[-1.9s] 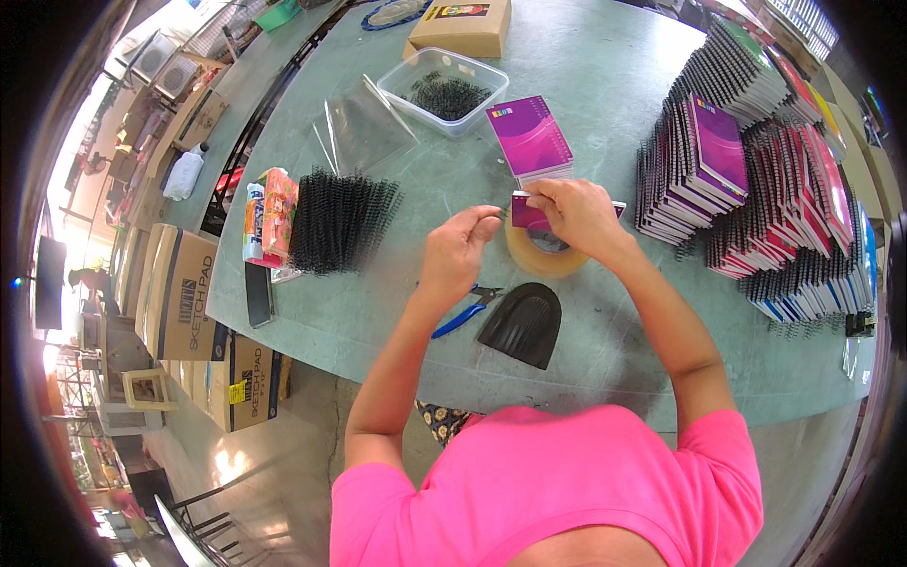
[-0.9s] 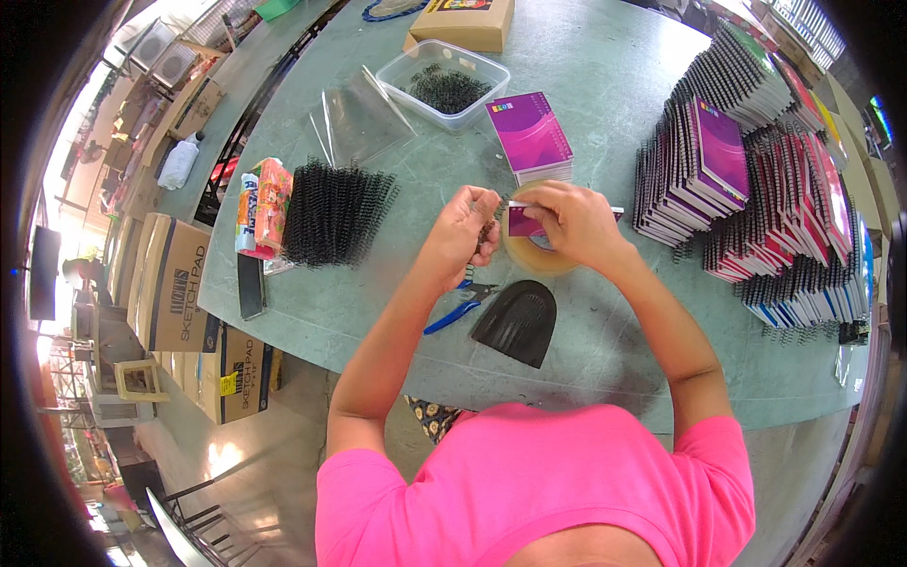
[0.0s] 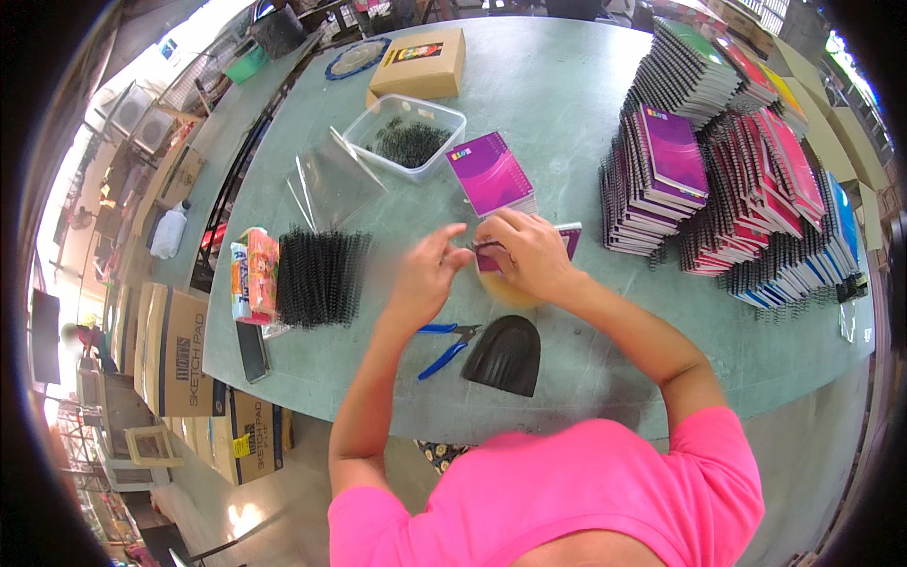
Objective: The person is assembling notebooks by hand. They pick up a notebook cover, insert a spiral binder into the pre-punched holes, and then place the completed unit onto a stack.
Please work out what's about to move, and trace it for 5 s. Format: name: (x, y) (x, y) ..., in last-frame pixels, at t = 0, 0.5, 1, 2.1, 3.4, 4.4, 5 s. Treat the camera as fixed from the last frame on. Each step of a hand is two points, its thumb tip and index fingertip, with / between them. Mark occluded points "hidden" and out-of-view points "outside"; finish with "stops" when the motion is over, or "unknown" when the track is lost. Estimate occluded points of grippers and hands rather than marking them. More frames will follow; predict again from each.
black rubber pad: (505, 356) (512, 359) (488, 310) (534, 351) (526, 270) (540, 355) (540, 355)
purple notebook: (527, 247) (526, 253) (555, 302) (528, 232) (537, 247) (534, 253) (520, 256)
black spiral coil: (448, 254) hidden hidden (450, 219) (460, 238) (501, 247) (504, 245)
left hand: (461, 258)/(457, 246) (505, 334)/(492, 308) (486, 305)/(483, 284) (532, 322)/(525, 294) (518, 257)/(520, 238) (522, 257)/(520, 234) (560, 256)/(555, 240)
right hand: (483, 254)/(484, 240) (483, 255)/(477, 240) (541, 299)/(533, 258) (539, 239)/(538, 223) (539, 261)/(528, 242) (551, 252)/(544, 236) (557, 260)/(559, 260)

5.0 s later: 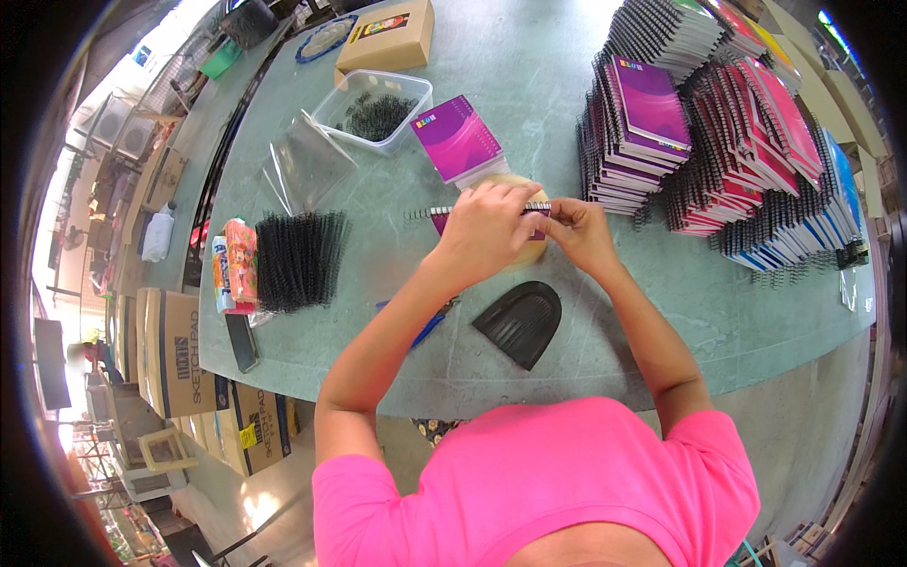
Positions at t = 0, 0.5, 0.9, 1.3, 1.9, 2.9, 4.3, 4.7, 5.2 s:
black rubber pad: (520, 323) (520, 323) (520, 323) (520, 323) (520, 323) (520, 323) (520, 323) (520, 323) (444, 236)
purple notebook: (490, 221) (481, 225) (488, 248) (678, 81) (649, 100) stops
purple notebook: (456, 137) (456, 137) (456, 137) (456, 137) (456, 137) (506, 212) (511, 206) (511, 205) (505, 200)
black spiral coil: (473, 211) (471, 211) (483, 234) (670, 65) (609, 99) (619, 98) stops
black spiral coil: hidden hidden hidden hidden hidden hidden (421, 220) (416, 227) (402, 195)
left hand: (532, 218)/(526, 203) (530, 220)/(528, 204) (445, 255)/(444, 235) (491, 144)/(474, 105) (461, 169)/(458, 157) (346, 234)/(338, 233) (444, 213)/(431, 193) (506, 286)/(498, 273) (426, 231)/(427, 197)
right hand: (533, 224)/(535, 223) (536, 226)/(537, 221) (521, 237)/(526, 190) (642, 95)/(642, 46) (594, 87)/(610, 66) (501, 210)/(507, 198) (466, 210)/(454, 194) (465, 211)/(458, 187) (517, 196)/(511, 181)

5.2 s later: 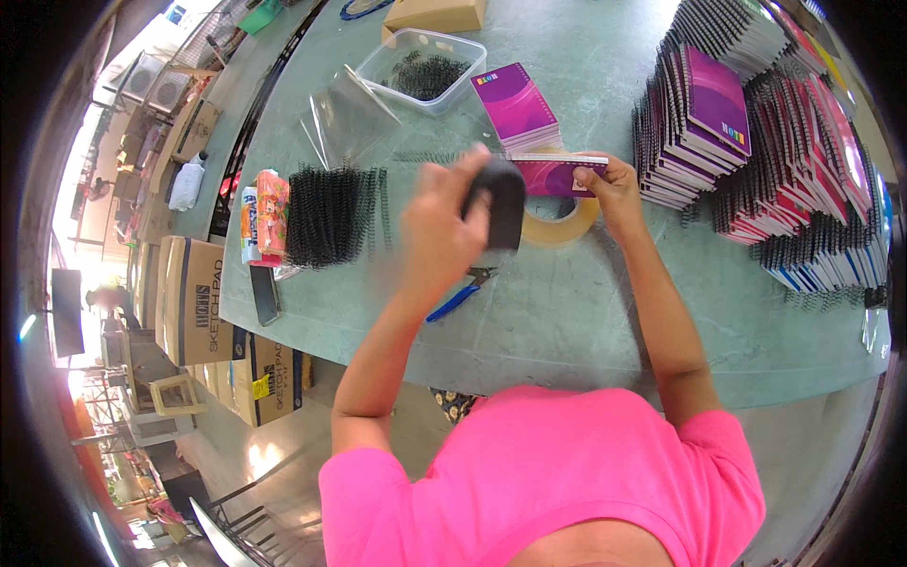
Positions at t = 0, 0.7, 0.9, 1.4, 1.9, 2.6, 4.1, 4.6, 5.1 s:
black rubber pad: (495, 204) (524, 198) (510, 167) (538, 291) (538, 291) (499, 179) (552, 291) stops
purple notebook: (556, 176) (558, 180) (555, 180) (550, 186) stops
black spiral coil: (451, 157) (462, 178) (464, 179) (470, 183) (483, 182) hidden (498, 189) (498, 176) (499, 175)
left hand: (474, 197)/(480, 161) (502, 173)/(505, 146) (495, 156)/(486, 125) (538, 187)/(533, 169) (548, 214)/(543, 190) (508, 176)/(508, 155) (544, 194)/(536, 173) (550, 183)/(550, 168) (552, 185)/(545, 177)
right hand: (570, 172)/(565, 157) (560, 190)/(553, 172) (562, 188)/(553, 172) (562, 197)/(550, 176) (563, 194)/(551, 173) (563, 191)/(553, 173) stops

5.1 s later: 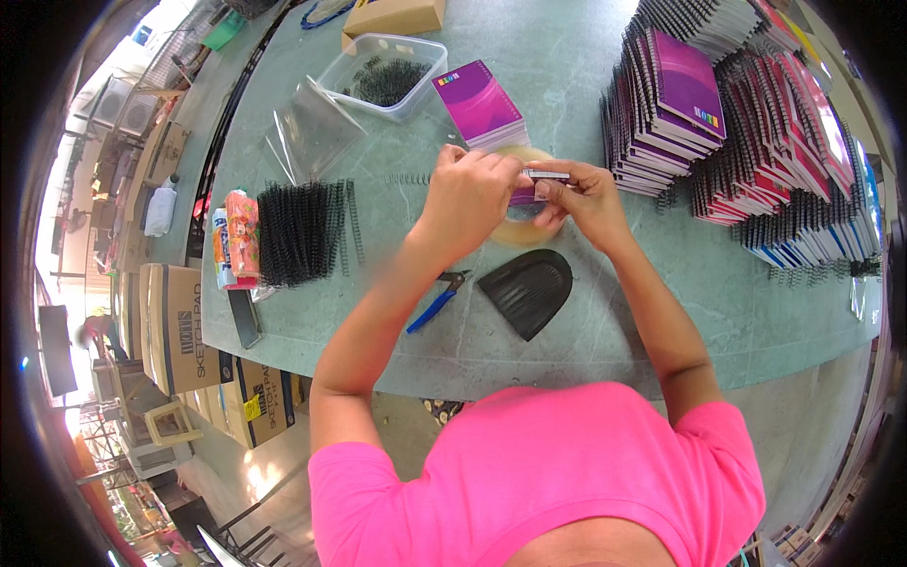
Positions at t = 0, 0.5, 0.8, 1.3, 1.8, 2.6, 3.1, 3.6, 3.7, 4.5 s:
purple notebook: (520, 186) (514, 186) (513, 184) (515, 187) (509, 194) (515, 201) outside (681, 75) (686, 80) (692, 82)
purple notebook: (478, 101) (478, 101) (478, 101) (478, 101) (478, 101) (478, 101) (478, 101) (478, 101) (478, 101) (539, 185)
black spiral coil: (465, 177) (466, 184) (473, 177) (484, 176) (486, 180) (502, 191) outside (638, 54) (646, 66) (659, 75)
left hand: (520, 184)/(513, 176) (502, 183)/(497, 158) (502, 184)/(490, 158) (515, 182)/(503, 162) (541, 186)/(526, 169) (546, 205)/(539, 161) (522, 27)/outside (671, 112)/(668, 80) (592, 87)/(583, 72) (398, 172)/(396, 178)
right hand: (537, 188)/(526, 171) (528, 178)/(523, 162) (528, 173)/(524, 157) (543, 176)/(531, 160) (549, 190)/(542, 186) (545, 200)/(540, 178) (669, 112)/(677, 85) (710, 126)/(702, 94) (716, 125)/(713, 97) (546, 183)/(534, 171)

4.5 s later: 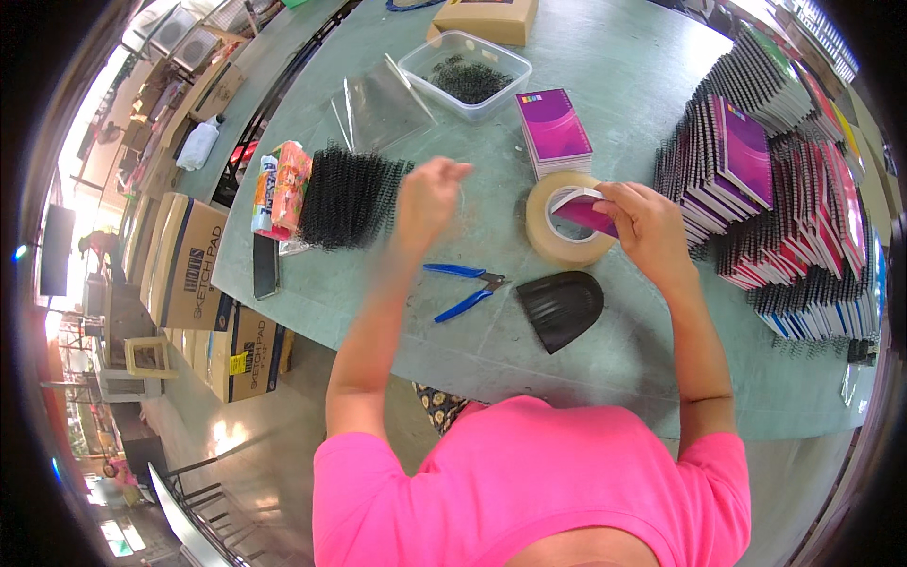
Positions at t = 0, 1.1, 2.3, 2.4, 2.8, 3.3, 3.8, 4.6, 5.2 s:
black rubber pad: (561, 308) (561, 308) (561, 308) (561, 308) (561, 308) (561, 308) (525, 268) (565, 224) (572, 187)
purple notebook: (591, 211) (574, 198) (574, 204) (572, 208) (578, 197) (578, 201) (565, 200) (579, 203) (582, 209)
black spiral coil: (456, 198) (478, 222) (490, 209) (487, 196) (484, 187) (492, 191) (498, 183) (543, 185) (567, 191)
left hand: (463, 167)/(457, 174) (522, 192)/(511, 192) (512, 200)/(506, 203) (515, 192)/(507, 187) (511, 191)/(505, 178) (553, 275)/(550, 254) (514, 226)/(522, 207) (550, 198)/(561, 176) (556, 162)/(557, 133)
right hand: (601, 210)/(594, 196) (539, 188)/(537, 179) (546, 205)/(535, 193) (546, 206)/(535, 196) (533, 188)/(536, 172) (537, 195)/(538, 175) (589, 195)/(581, 184) (589, 203)/(584, 191) (593, 220)/(592, 188)

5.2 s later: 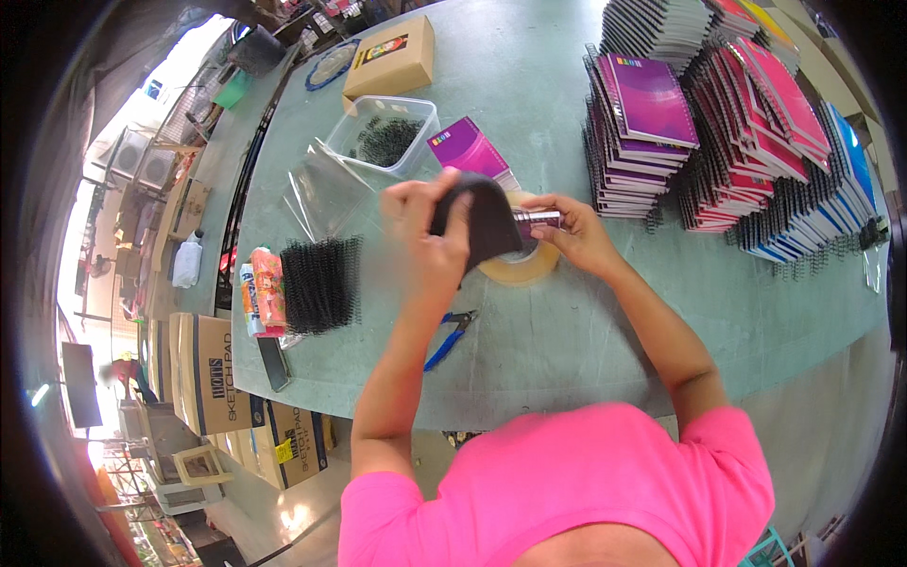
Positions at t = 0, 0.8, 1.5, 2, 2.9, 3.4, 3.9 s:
black rubber pad: (479, 221) (529, 318) stops
purple notebook: (519, 227) (518, 230) (498, 237) (661, 54) (648, 98) stops
purple notebook: (468, 149) (468, 149) (468, 149) (468, 149) (547, 216) (522, 213) (518, 221)
black spiral coil: (489, 220) (501, 226) (490, 227) (629, 55) (614, 97) stops
left hand: (462, 201)/(450, 176) (519, 227)/(515, 211) (548, 229)/(548, 215) (464, 181)/(450, 167) (512, 220)/(512, 204) (374, 272)/(364, 267) (401, 247)/(405, 244)
right hand: (532, 233)/(521, 203) (536, 230)/(529, 218) (547, 234)/(540, 224) (656, 105)/(649, 71) (537, 208)/(527, 174) (487, 227)/(489, 220) (478, 233)/(471, 223)

